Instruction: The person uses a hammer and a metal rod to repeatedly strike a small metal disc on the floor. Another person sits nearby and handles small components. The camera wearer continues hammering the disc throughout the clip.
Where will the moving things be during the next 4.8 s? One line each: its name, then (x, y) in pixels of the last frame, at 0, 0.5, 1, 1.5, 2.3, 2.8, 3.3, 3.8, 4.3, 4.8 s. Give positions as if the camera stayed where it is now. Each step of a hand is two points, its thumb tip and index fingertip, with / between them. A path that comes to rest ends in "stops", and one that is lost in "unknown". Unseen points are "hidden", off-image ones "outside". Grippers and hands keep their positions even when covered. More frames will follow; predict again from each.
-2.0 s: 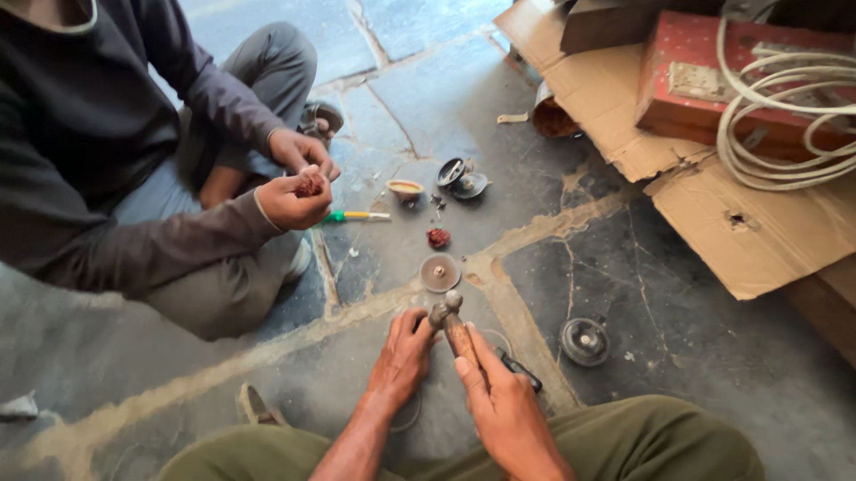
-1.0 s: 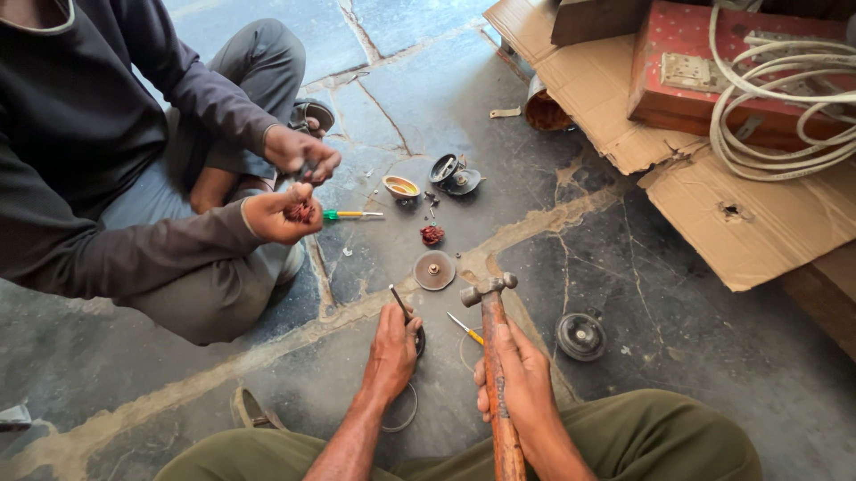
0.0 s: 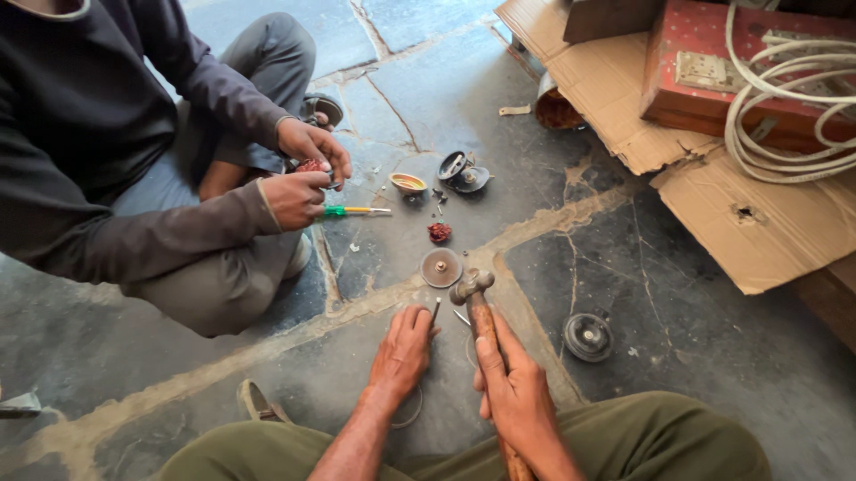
ball-peen hammer with wooden handle: (483, 326) (463, 319) (510, 335) (502, 335) (489, 315) (496, 326) (500, 320) (500, 319) (496, 319) (458, 300)
thin metal rod: (435, 313) (417, 305) (399, 298) (408, 305) (432, 316) (398, 299) (398, 302) (392, 300) (402, 309) (412, 311)
left hand: (438, 330)/(429, 322) (430, 332)/(430, 321) (414, 317)/(408, 309) (421, 322)/(413, 312) (433, 330)/(425, 326) (415, 314)/(406, 315) (412, 320)/(404, 310) (408, 320)/(400, 309) (415, 328)/(408, 316) (421, 331)/(414, 317)
right hand: (482, 342)/(486, 308) (465, 339)/(474, 308) (513, 322)/(505, 296) (505, 325)/(493, 301) (490, 339)/(504, 293) (494, 328)/(492, 301) (499, 323)/(494, 297) (500, 322)/(492, 296) (493, 325)/(487, 298) (459, 329)/(479, 276)

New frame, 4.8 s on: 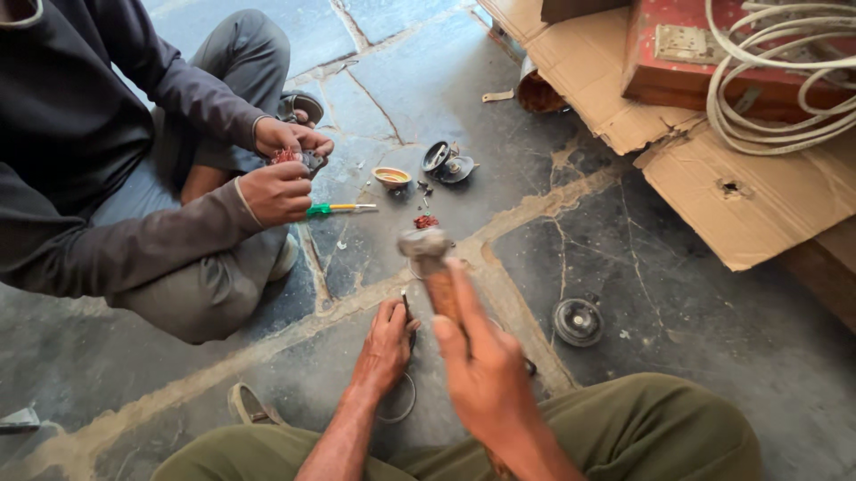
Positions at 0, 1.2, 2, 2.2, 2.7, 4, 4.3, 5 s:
ball-peen hammer with wooden handle: (441, 293) (498, 321) (489, 313) (478, 311) (446, 321) (478, 315) (458, 325) (471, 312)
left hand: (415, 325)/(407, 311) (413, 319)/(407, 308) (420, 326)/(411, 316) (424, 331)/(419, 315) (428, 331)/(425, 316) (422, 326)/(412, 317) (427, 330)/(419, 313) (414, 314)/(407, 313)
right hand: (444, 322)/(462, 267) (502, 303)/(491, 280) (487, 310)/(477, 287) (470, 321)/(475, 288) (450, 343)/(458, 303) (475, 328)/(479, 292) (459, 345)/(469, 296) (468, 335)/(478, 299)

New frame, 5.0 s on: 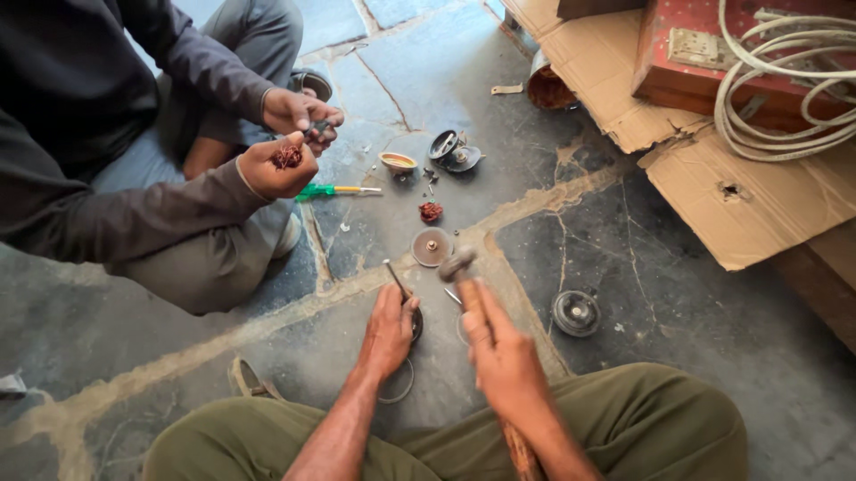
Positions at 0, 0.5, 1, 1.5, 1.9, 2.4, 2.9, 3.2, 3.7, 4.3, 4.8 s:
ball-peen hammer with wooden handle: (472, 299) (492, 304) (491, 303) (489, 300) (489, 300) (487, 301) (485, 299) (454, 310) (440, 306) (493, 299) (490, 298)
thin metal rod: (396, 278) (398, 284) (388, 284) (387, 285) (387, 286) (392, 290) (412, 302) (414, 303) (422, 305) (386, 288) (391, 292)
left hand: (413, 301)/(405, 299) (412, 306)/(406, 295) (406, 307)/(398, 303) (406, 307)/(398, 302) (409, 308)/(400, 303) (412, 312)/(404, 304) (421, 324)/(416, 316) (423, 324)/(416, 314) (422, 325)/(419, 314) (406, 310)/(400, 301) (408, 314)/(402, 302)
right hand: (469, 321)/(479, 287) (494, 303)/(486, 278) (492, 302)/(486, 277) (491, 302)/(485, 276) (491, 302)/(487, 278) (490, 303)/(486, 279) (482, 307)/(478, 282) (454, 331)/(463, 295) (440, 324)/(451, 282) (493, 299)/(488, 272) (490, 301)/(490, 275)

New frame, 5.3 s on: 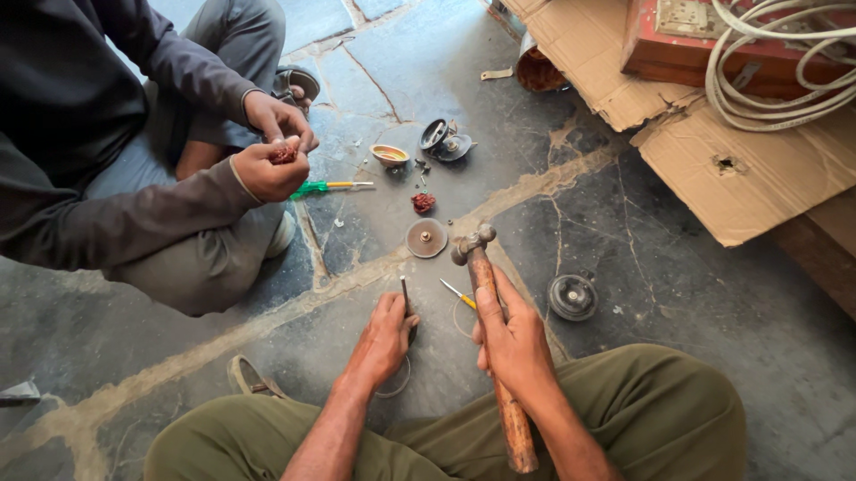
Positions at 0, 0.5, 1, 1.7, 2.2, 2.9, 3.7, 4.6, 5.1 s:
ball-peen hammer with wooden handle: (483, 283) (483, 283) (480, 284) (477, 288) (470, 286) (417, 292) (476, 281) (449, 291) (464, 286)
thin metal rod: (405, 294) (384, 280) (389, 283) (388, 280) (392, 280) (387, 281) (382, 281) (412, 287) (413, 285)
left hand: (415, 319)/(408, 309) (405, 297)/(401, 292) (409, 299)/(402, 295) (407, 294)/(398, 291) (408, 296)/(400, 289) (415, 301)/(409, 288) (405, 299)/(396, 294) (419, 308)/(409, 295) (416, 308)/(409, 299)
right hand: (481, 290)/(481, 261) (479, 290)/(481, 261) (478, 292)/(479, 262) (472, 295)/(474, 265) (468, 304)/(479, 268) (417, 307)/(424, 265) (473, 285)/(473, 259) (446, 308)/(457, 264) (464, 301)/(470, 269)

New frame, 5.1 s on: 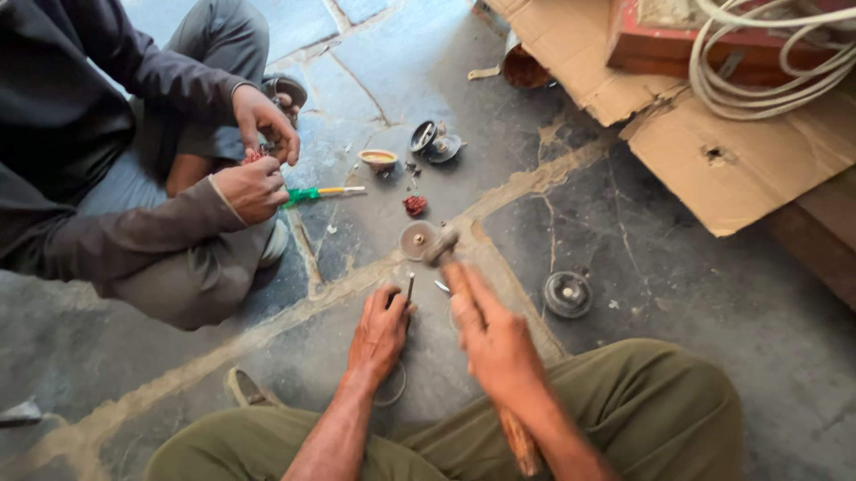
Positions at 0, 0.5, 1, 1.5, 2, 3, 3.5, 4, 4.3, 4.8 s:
ball-peen hammer with wooden handle: (459, 287) (469, 281) (469, 281) (467, 282) (465, 283) (438, 300) (463, 284) stops
thin metal rod: (409, 287) (382, 278) (385, 283) (384, 279) (394, 284) (385, 278) (384, 279) (385, 283) (399, 290) (409, 297)
right hand: (458, 303)/(464, 270) (467, 288)/(468, 257) (466, 289)/(465, 257) (463, 290)/(465, 259) (462, 293)/(464, 262) (435, 314)/(444, 276) (461, 292)/(460, 263) (457, 296)/(459, 265) (451, 304)/(458, 269) (458, 310)/(473, 252)

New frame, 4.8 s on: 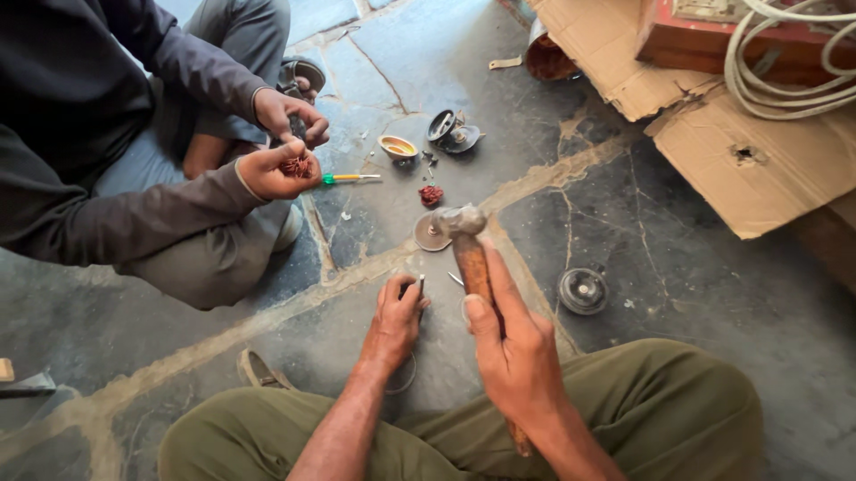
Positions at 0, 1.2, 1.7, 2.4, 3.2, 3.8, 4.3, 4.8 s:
ball-peen hammer with wooden handle: (475, 278) (467, 280) (478, 284) (488, 275) (482, 276) (446, 283) (480, 276) (473, 280)
thin metal rod: (420, 287) (411, 284) (419, 286) (386, 270) (383, 277) (406, 284) (380, 271) (383, 276)
left hand: (428, 303)/(420, 290) (419, 301)/(410, 291) (422, 302)/(416, 292) (405, 291)/(399, 283) (404, 294)/(401, 286) (416, 300)/(409, 285) (402, 291)/(398, 286) (402, 293)/(397, 284)
right hand: (475, 302)/(491, 244) (466, 297)/(472, 262) (480, 312)/(496, 256) (486, 278)/(482, 249) (483, 282)/(479, 253) (445, 307)/(462, 250) (477, 286)/(476, 256) (471, 285)/(470, 258)

